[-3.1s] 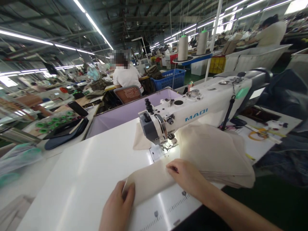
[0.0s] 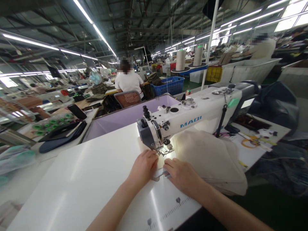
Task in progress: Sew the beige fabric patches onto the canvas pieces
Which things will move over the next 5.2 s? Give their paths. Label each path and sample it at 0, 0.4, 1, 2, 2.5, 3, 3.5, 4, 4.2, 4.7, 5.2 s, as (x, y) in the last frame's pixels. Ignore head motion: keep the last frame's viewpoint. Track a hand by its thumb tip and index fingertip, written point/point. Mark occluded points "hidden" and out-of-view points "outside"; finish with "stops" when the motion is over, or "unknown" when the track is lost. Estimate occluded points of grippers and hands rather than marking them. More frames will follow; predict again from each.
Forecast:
beige fabric piece: (147, 149) (148, 152) (144, 146) (130, 169) (133, 179) (132, 178) (135, 170) (133, 161) (132, 161) (132, 162) (150, 175)
metal thread snips: (167, 174) (165, 168) (166, 167) (168, 168) (166, 173) (167, 173) (167, 171) (166, 168) (167, 171) (168, 170) (175, 162)
left hand: (155, 159)/(158, 159) (160, 169)/(164, 168) (156, 161)/(161, 156) (155, 163)/(160, 162) (160, 167)/(165, 161) (159, 168)/(164, 161) (162, 175)/(168, 169) (157, 161)/(161, 156) (157, 161)/(161, 156) (151, 159)/(159, 156) (134, 168)/(132, 172)
right hand: (167, 174)/(166, 173) (167, 168)/(164, 169) (169, 168)/(166, 169) (169, 169)/(166, 167) (166, 175)/(165, 171) (167, 174)/(166, 172) (168, 172)/(165, 171) (167, 170)/(165, 169) (168, 173)/(166, 172) (173, 170)/(165, 167) (172, 163)/(169, 163)

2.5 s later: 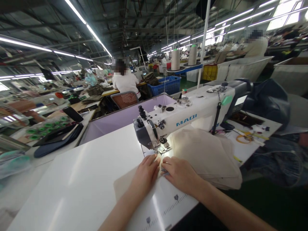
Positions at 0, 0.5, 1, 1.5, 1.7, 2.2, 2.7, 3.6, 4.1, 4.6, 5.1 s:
beige fabric piece: (131, 180) (130, 178) (134, 171) (131, 161) (130, 161) (130, 162) (148, 174) (132, 178) (132, 173) (132, 173) (136, 169)
metal thread snips: (165, 172) (165, 171) (165, 169) (164, 167) (165, 170) (166, 168) (172, 160) (169, 179) stops
left hand: (158, 166)/(163, 160) (157, 167)/(162, 160) (160, 174)/(166, 168) (155, 161)/(159, 156) (155, 160)/(158, 155) (149, 158)/(157, 155) (132, 168)/(130, 172) (161, 169)/(162, 159) (161, 167)/(161, 156) (160, 167)/(161, 156) (162, 180)/(167, 169)
right hand: (164, 173)/(164, 170) (165, 173)/(164, 171) (166, 171)/(164, 170) (165, 168)/(163, 168) (166, 171)/(164, 171) (170, 168)/(163, 166) (170, 162)/(166, 161) (170, 177)/(167, 178) (170, 174)/(168, 176) stops

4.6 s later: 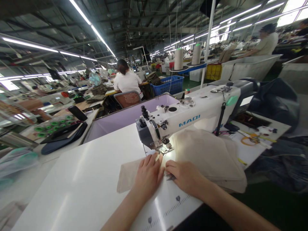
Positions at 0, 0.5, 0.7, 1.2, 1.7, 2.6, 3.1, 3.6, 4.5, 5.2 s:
beige fabric piece: (134, 172) (138, 169) (138, 166) (135, 155) (134, 155) (154, 199) (166, 196) (162, 180) (131, 147) (131, 147)
beige fabric piece: hidden hidden hidden hidden hidden hidden hidden hidden (198, 153) (184, 170)
metal thread snips: (170, 176) (172, 178) (168, 172) (166, 165) (166, 167) (167, 172) (170, 177) (166, 166) (191, 173) (197, 200)
left hand: (162, 167)/(163, 156) (164, 181)/(169, 170) (162, 177)/(167, 167) (157, 163)/(160, 157) (157, 164)/(159, 155) (159, 168)/(161, 164) (161, 176)/(167, 169) (159, 165)/(162, 160) (154, 161)/(153, 158) (166, 186)/(175, 180)
right hand: (171, 174)/(169, 176) (173, 175)/(169, 176) (170, 171)/(169, 173) (168, 166)/(164, 166) (167, 168)/(165, 169) (168, 170)/(165, 170) (172, 175)/(168, 175) (167, 165)/(167, 166) (187, 175)/(188, 176) (183, 206)/(184, 196)

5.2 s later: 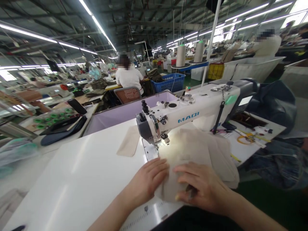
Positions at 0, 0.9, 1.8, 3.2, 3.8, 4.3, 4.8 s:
beige fabric piece: (180, 164) (144, 171) (145, 175) (150, 178) (152, 175) (154, 157) (152, 157)
metal thread snips: (191, 191) (173, 165) (172, 168) (170, 168) (171, 169) (166, 171) (164, 170)
left hand: (162, 178)/(171, 173) (128, 175)/(125, 187) (129, 177)/(127, 188) (128, 178)/(124, 187) (128, 177)/(133, 173) (152, 148)/(151, 145) (152, 146)/(152, 143)
right hand: (178, 196)/(179, 187) (167, 166)/(168, 158) (170, 168)/(167, 173) (170, 167)/(169, 169) (172, 169)/(170, 169) (167, 171)/(164, 170) (165, 170)/(163, 168)

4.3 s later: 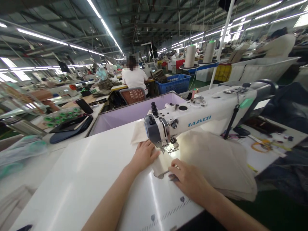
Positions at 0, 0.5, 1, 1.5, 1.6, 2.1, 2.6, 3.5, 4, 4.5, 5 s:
beige fabric piece: (160, 160) (159, 161) (158, 161) (158, 160) (161, 161) (153, 150) (149, 143) (138, 157) (143, 172) (142, 163) (138, 156)
metal thread snips: (173, 177) (171, 176) (172, 174) (172, 173) (172, 174) (170, 169) (171, 167) (172, 168) (175, 175) (172, 168) (170, 163)
left hand: (158, 152)/(157, 147) (158, 149)/(159, 145) (158, 149)/(159, 144) (158, 149)/(158, 148) (159, 154)/(160, 156) (164, 169)/(170, 163) (161, 160)/(166, 155) (165, 169)/(166, 160) (169, 182)/(171, 171) (167, 176)/(170, 167) (161, 159)/(166, 153)
right hand: (174, 177)/(171, 175) (172, 175)/(170, 174) (172, 175)/(172, 174) (172, 173)/(172, 174) (172, 174)/(172, 175) (173, 169)/(171, 170) (172, 169)/(170, 168) (173, 169)/(170, 167) (176, 175)/(173, 174) (174, 169)/(171, 169) (173, 165)/(171, 165)

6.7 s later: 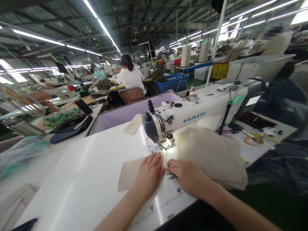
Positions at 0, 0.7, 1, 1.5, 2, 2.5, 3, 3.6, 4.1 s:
beige fabric piece: (136, 172) (138, 165) (138, 165) (140, 164) (141, 157) (139, 147) (168, 188) (169, 181) (166, 171)
metal thread snips: (172, 175) (172, 170) (172, 170) (172, 171) (169, 163) (168, 159) (172, 170) (170, 166) (174, 161)
left hand: (162, 167)/(165, 158) (165, 162)/(165, 152) (165, 161)/(165, 152) (165, 167)/(168, 158) (164, 166)/(169, 160) (159, 154)/(164, 151) (163, 170)/(169, 167) (165, 170)/(168, 164) (163, 168)/(166, 161)
right hand: (174, 171)/(170, 176) (173, 166)/(171, 169) (173, 166)/(171, 169) (175, 168)/(171, 170) (173, 162)/(170, 164) (171, 160)/(167, 161) (175, 168)/(168, 167) (172, 165)/(169, 167) (176, 162)/(173, 160)

